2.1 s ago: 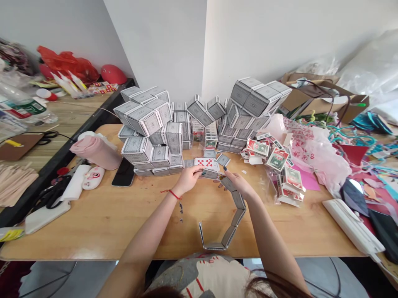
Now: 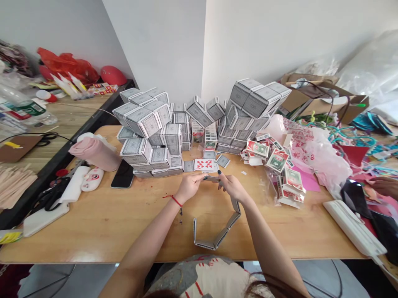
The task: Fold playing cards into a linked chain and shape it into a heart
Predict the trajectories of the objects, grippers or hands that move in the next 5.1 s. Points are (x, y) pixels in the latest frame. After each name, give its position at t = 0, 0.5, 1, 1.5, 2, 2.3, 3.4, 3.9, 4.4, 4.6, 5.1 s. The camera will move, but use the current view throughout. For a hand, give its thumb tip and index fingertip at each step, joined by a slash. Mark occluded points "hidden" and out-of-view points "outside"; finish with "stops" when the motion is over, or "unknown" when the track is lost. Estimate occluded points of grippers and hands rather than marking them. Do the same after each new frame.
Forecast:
chain of linked folded playing cards: (234, 219) (231, 215) (230, 213) (229, 210) (214, 210) stops
left hand: (202, 178)/(209, 175) (202, 177)/(207, 173) (205, 177)/(211, 173) (196, 212)/(192, 212) (196, 180)/(199, 177) (192, 191)/(187, 182) (186, 186)/(199, 187) (186, 180)/(201, 182) (183, 185)/(195, 183) (180, 186)/(192, 182) (178, 180)/(192, 180)
right hand: (219, 173)/(216, 186) (221, 175)/(214, 182) (224, 172)/(216, 174) (238, 171)/(230, 172) (233, 181)/(227, 178) (235, 188)/(232, 177) (237, 189)/(223, 189) (232, 187)/(218, 186) (240, 188)/(229, 183) (238, 187)/(230, 179) (227, 188)/(225, 178)

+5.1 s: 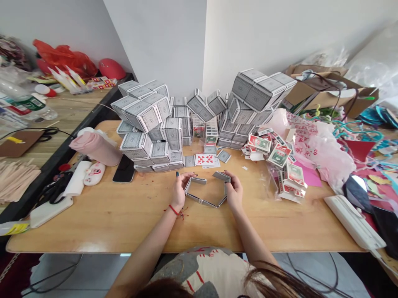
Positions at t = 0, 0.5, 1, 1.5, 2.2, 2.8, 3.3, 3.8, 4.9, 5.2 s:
chain of linked folded playing cards: (211, 204) (212, 204) (217, 210) (234, 216) (232, 212) (227, 212) (227, 218) (221, 220) (226, 211) (227, 211)
left hand: (179, 175)/(193, 175) (196, 172)/(200, 172) (219, 179)/(228, 182) (205, 173)/(209, 173) (202, 171)/(208, 171) (202, 172)/(209, 172) (203, 174)/(208, 171) (206, 175)/(211, 172) (203, 165)/(207, 157) (202, 167)/(204, 157)
right hand: (227, 183)/(225, 173) (227, 184)/(230, 171) (227, 195)/(221, 190) (225, 183)/(219, 184) (222, 175)/(216, 181) (221, 176)/(217, 184) (224, 182)/(220, 187) (222, 186)/(217, 186) (225, 176)/(219, 168) (224, 177)/(217, 170)

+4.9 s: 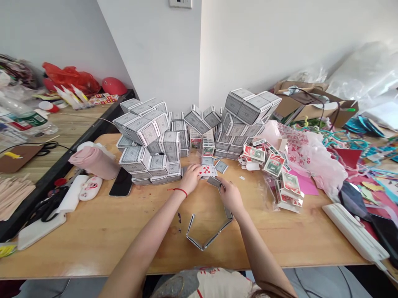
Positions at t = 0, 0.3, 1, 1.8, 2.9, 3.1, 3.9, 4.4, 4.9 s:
red-pip playing card: (204, 170) (203, 172) (199, 176) (200, 180) (202, 184) (202, 185) (202, 187) (203, 188) (207, 188)
left hand: (201, 176)/(205, 168) (201, 178)/(202, 168) (196, 182)/(197, 172) (193, 182)/(194, 182) (194, 185)/(198, 184) (194, 185)/(198, 185) (195, 186)/(200, 186) (198, 187)/(204, 187) (200, 187)/(207, 187)
right hand: (223, 187)/(217, 179) (223, 188)/(216, 181) (220, 185)/(216, 184) (222, 185)/(218, 183) (221, 186)/(217, 184) (222, 186)/(216, 186) (222, 187)/(215, 189) (221, 188)/(214, 189) (221, 188)/(216, 192)

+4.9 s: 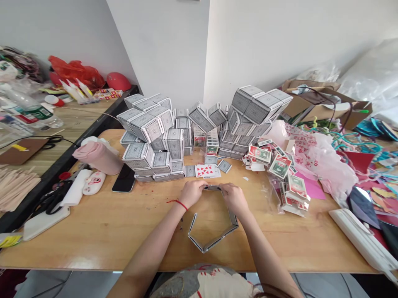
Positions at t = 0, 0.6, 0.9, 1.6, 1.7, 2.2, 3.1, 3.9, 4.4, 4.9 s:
chain of linked folded playing cards: (231, 229) (231, 228) (232, 228) (230, 232) (230, 232) (219, 235) (220, 234) (221, 233) (224, 237) (224, 237)
red-pip playing card: (210, 187) (207, 188) (211, 191) (213, 193) (213, 193) (213, 192) (214, 192) (216, 190) stops
left hand: (202, 186)/(209, 186) (203, 189)/(208, 187) (210, 194)/(214, 184) (212, 191)/(212, 190) (212, 191)/(212, 190) (212, 189)/(212, 190) (209, 193)/(210, 194) (212, 191)/(215, 190) (225, 170)/(224, 163) (228, 168)/(226, 165)

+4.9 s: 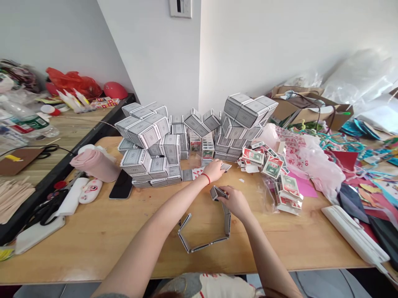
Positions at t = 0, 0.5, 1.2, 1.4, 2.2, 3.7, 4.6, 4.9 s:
folded gray-backed card: (225, 167) (198, 173) (195, 193) (197, 193) (198, 191) (201, 190) (203, 190) (205, 191)
left hand: (224, 171)/(222, 168) (198, 178)/(199, 173) (193, 194)/(197, 187) (194, 193)/(198, 187) (192, 191)/(198, 187) (194, 188)/(200, 188) (196, 190)/(199, 189) (197, 191)/(201, 189)
right hand: (220, 197)/(218, 190) (218, 195)/(207, 187) (215, 187)/(210, 190) (215, 186)/(211, 189) (217, 185)/(212, 186) (215, 189)/(210, 189) (222, 193)/(215, 191) (222, 194)/(214, 193)

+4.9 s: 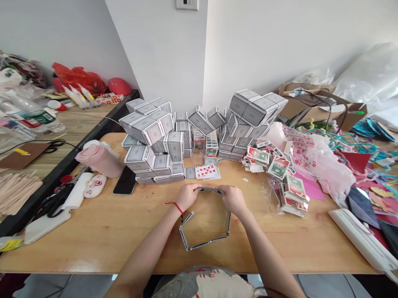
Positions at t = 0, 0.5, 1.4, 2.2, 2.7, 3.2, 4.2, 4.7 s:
chain of linked folded playing cards: (223, 238) (222, 240) (225, 244) (227, 246) (228, 245) (228, 245) (228, 244) (231, 245)
folded gray-backed card: (208, 190) (214, 190) (216, 187) (218, 186) (217, 188) (218, 188) (216, 191) (215, 191)
red-pip playing card: (206, 171) (206, 171) (207, 171) (200, 177) (202, 185) (203, 184) (205, 189) (204, 188)
left hand: (200, 189)/(204, 188) (208, 194)/(211, 195) (203, 177)/(205, 168) (196, 184)/(199, 171) (196, 186)/(199, 186) (196, 186)/(199, 185) (198, 189)/(204, 190) (197, 188)/(203, 188)

